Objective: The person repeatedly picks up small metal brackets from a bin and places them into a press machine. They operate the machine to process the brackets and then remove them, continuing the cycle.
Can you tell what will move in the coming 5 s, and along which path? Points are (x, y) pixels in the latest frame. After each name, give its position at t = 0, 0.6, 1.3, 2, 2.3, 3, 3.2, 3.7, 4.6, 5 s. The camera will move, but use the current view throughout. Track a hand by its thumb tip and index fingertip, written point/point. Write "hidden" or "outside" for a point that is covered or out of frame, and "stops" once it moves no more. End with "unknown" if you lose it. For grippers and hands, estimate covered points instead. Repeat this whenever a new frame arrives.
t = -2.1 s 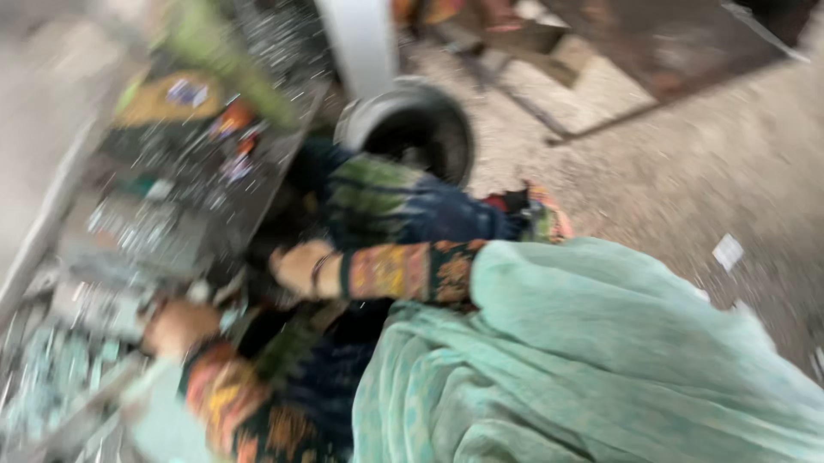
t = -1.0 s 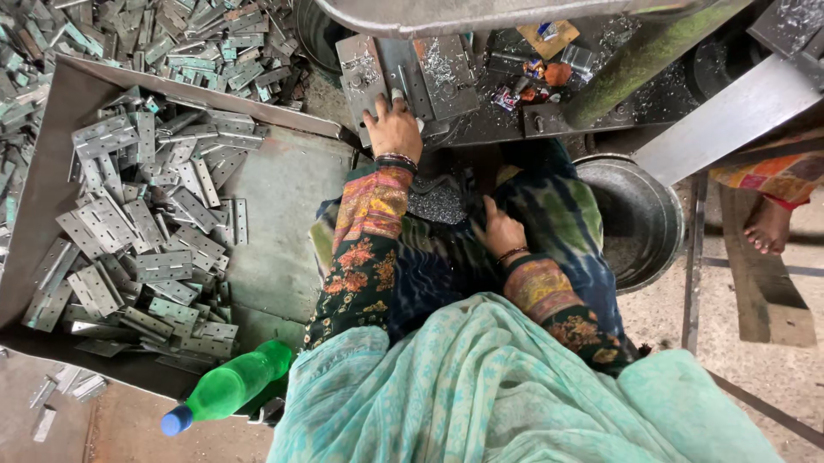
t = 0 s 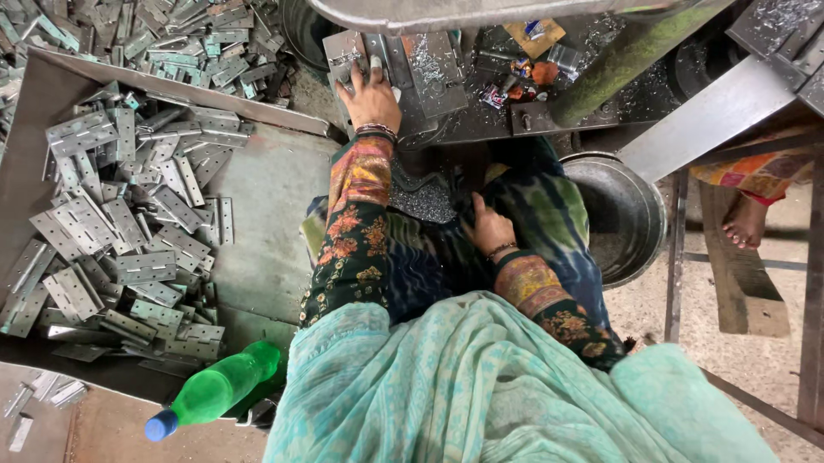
steel hinge: (385, 62) (383, 45) hidden hidden hidden hidden hidden hidden hidden hidden
steel hinge: hidden hidden (228, 149) (252, 205) (306, 215) (293, 153) (352, 108) (403, 103) (388, 82) (383, 61)
left hand: (384, 102)/(383, 88) (375, 68)/(373, 55) (284, 156)/(269, 150) (273, 234)/(264, 214) (315, 229)/(309, 218) (279, 158)/(253, 131) (341, 109)/(313, 82) (411, 130)/(410, 109) (387, 116)/(387, 104) (384, 107)/(383, 89)

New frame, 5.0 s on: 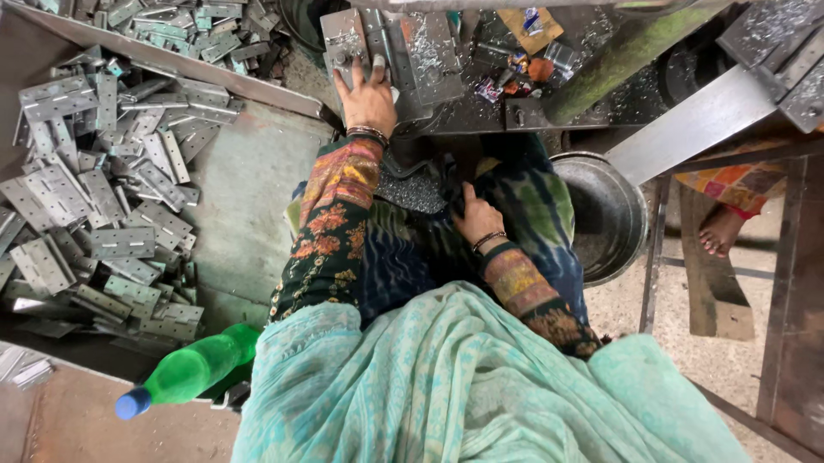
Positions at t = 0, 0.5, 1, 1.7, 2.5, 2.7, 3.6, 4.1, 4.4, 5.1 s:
steel hinge: (385, 57) (378, 50) (374, 45) (397, 100) (408, 103) (401, 96) (397, 81) (399, 85) (394, 73) (386, 60)
left hand: (383, 101)/(383, 85) (373, 85)/(374, 65) (366, 70)/(366, 54) (396, 133)/(392, 116) (380, 101)/(372, 76) (408, 126)/(391, 105) (399, 114)/(394, 107) (404, 119)/(397, 115) (394, 110)/(391, 103) (386, 88)/(381, 84)
right hand: (453, 216)/(467, 182) (453, 220)/(465, 184) (450, 217)/(462, 182) (448, 213)/(464, 177) (441, 135)/(441, 116) (426, 140)/(418, 113) (456, 224)/(468, 187) stops

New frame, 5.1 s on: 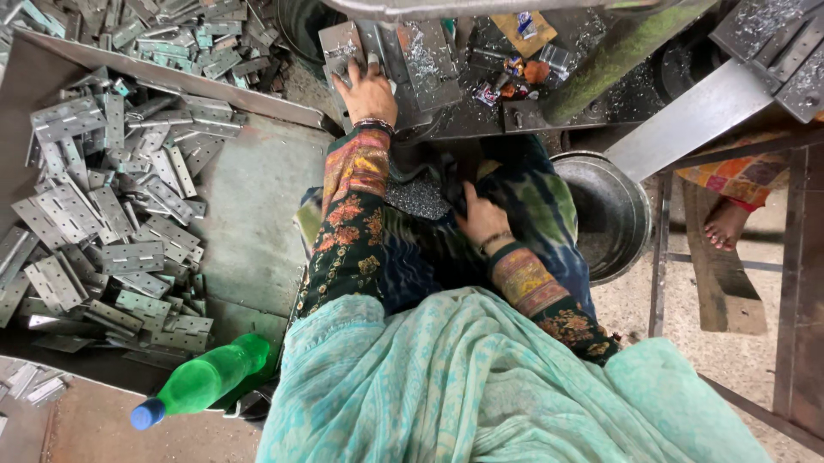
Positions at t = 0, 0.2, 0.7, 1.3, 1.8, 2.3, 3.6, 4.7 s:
black machine lever handle: (452, 181) (452, 183) (449, 188) (452, 191) (452, 184) (454, 196) (471, 202) (476, 190)
left hand: (383, 87)/(378, 84) (379, 82)/(375, 73) (377, 80)/(375, 68) (376, 84)/(373, 75) (380, 83)/(378, 75) (380, 82)/(379, 74) (234, 182)/(208, 174) (114, 174)/(85, 172)
right hand: (458, 218)/(468, 182) (456, 217)/(466, 180) (453, 223)/(464, 188) (457, 227)/(467, 190) (459, 218)/(468, 177) (459, 225)/(471, 191) (479, 237)/(485, 193) (476, 226)/(484, 184)

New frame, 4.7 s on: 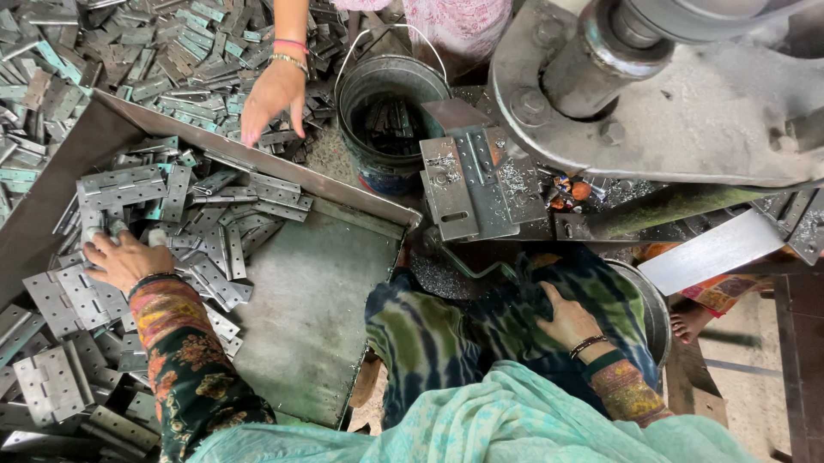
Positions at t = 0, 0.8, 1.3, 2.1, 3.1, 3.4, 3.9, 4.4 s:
left hand: (156, 244)/(124, 240) (141, 211)/(104, 214) (146, 212)/(103, 212) (145, 218)/(103, 221) (163, 222)/(121, 221) (163, 218)/(122, 214) (139, 210)/(115, 215) (151, 218)/(111, 233)
right hand: (540, 323)/(545, 282) (537, 320)/(546, 282) (537, 317)/(546, 278) (541, 318)/(552, 281) (541, 316)/(552, 279) (534, 309)/(543, 274) (532, 296)/(544, 262) (544, 310)/(551, 270)

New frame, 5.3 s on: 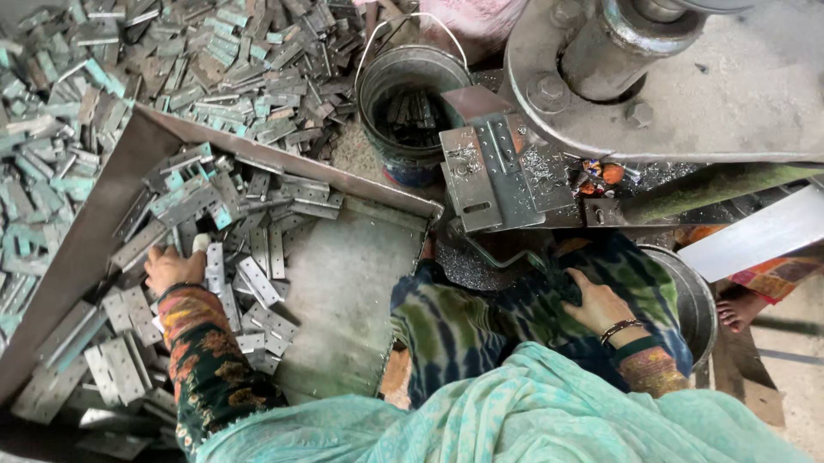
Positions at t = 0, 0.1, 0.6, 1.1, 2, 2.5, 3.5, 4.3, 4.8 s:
black machine lever handle: (556, 278) (559, 275) (541, 286) (540, 277) (546, 272) (554, 278) (546, 273) (536, 257) (527, 247)
bunch of steel hinges: (183, 219) (187, 217) (263, 303) (257, 268) (137, 168) (150, 164) (280, 272) (303, 275) (303, 275)
left hand: (205, 242)/(173, 246) (220, 239)/(182, 235) (322, 299)/(297, 287) (297, 271)/(277, 261) (170, 151)/(138, 145) (195, 144)/(169, 136) (282, 253)/(268, 254) (333, 296)/(292, 291) (341, 284)/(291, 287)
right hand: (564, 306)/(570, 266) (567, 305)/(573, 264) (549, 317)/(556, 277) (545, 304)/(553, 265) (546, 299)/(566, 258) (548, 299)/(570, 259) (549, 300)/(559, 263) (542, 290)/(548, 254) (540, 292)/(540, 253)

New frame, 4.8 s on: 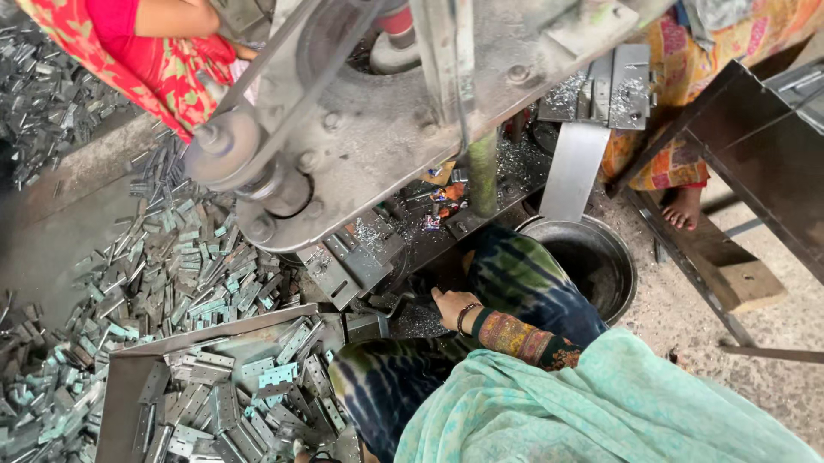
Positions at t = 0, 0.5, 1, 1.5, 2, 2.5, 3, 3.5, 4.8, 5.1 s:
steel hinge: hidden hidden hidden (272, 392) (339, 267) (357, 254) (353, 241) (349, 234) (345, 234) (346, 224)
black machine lever handle: (420, 288) (423, 289) (419, 287) (420, 294) (417, 296) (419, 298) (433, 303) stops
left hand: (299, 390)/(259, 412) (292, 400)/(257, 418) (289, 420)/(257, 436) (270, 395)/(249, 385) (338, 286)/(339, 272) (377, 277)/(368, 262) (367, 267)/(361, 261) (358, 257)/(355, 245) (347, 248)/(346, 236) (347, 232)/(345, 223)

